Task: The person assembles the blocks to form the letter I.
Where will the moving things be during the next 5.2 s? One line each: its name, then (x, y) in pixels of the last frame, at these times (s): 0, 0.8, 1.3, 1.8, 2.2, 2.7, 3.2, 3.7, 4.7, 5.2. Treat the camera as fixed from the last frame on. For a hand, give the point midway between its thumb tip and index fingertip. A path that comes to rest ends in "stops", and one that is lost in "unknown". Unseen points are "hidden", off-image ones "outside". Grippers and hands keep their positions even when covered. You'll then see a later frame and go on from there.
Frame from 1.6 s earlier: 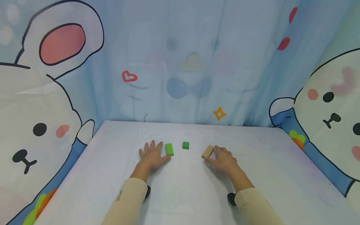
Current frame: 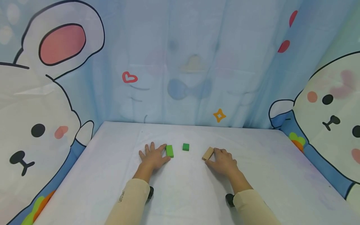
natural wooden rectangular block: (208, 154) (208, 154) (208, 153) (208, 154) (207, 154) (207, 155) (205, 156) (205, 157) (202, 160) (200, 161)
right hand: (221, 154) (220, 154) (220, 153) (219, 154) (219, 154) (219, 154) (218, 155) (216, 156) (212, 159) (210, 161)

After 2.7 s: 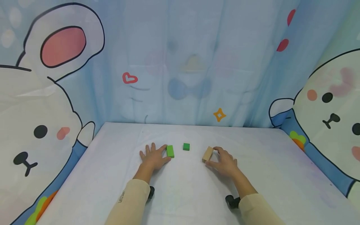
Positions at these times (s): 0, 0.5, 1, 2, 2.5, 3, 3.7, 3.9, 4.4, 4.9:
natural wooden rectangular block: (208, 154) (206, 156) (206, 156) (202, 159) (200, 161) (199, 162) (194, 164) (193, 164) (190, 165) (189, 166)
right hand: (220, 154) (218, 154) (217, 155) (213, 158) (211, 160) (209, 161) (205, 162) unknown

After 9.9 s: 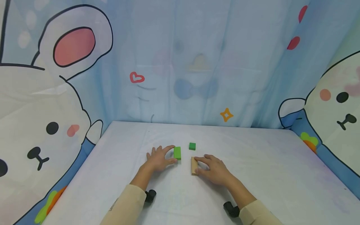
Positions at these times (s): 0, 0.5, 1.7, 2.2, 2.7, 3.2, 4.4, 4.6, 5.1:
light green rectangular block: (177, 153) (179, 157) (181, 165) (182, 170) (184, 173) hidden (190, 181) (191, 181) (193, 182)
left hand: (186, 152) (187, 155) (189, 164) (191, 167) (193, 170) unknown

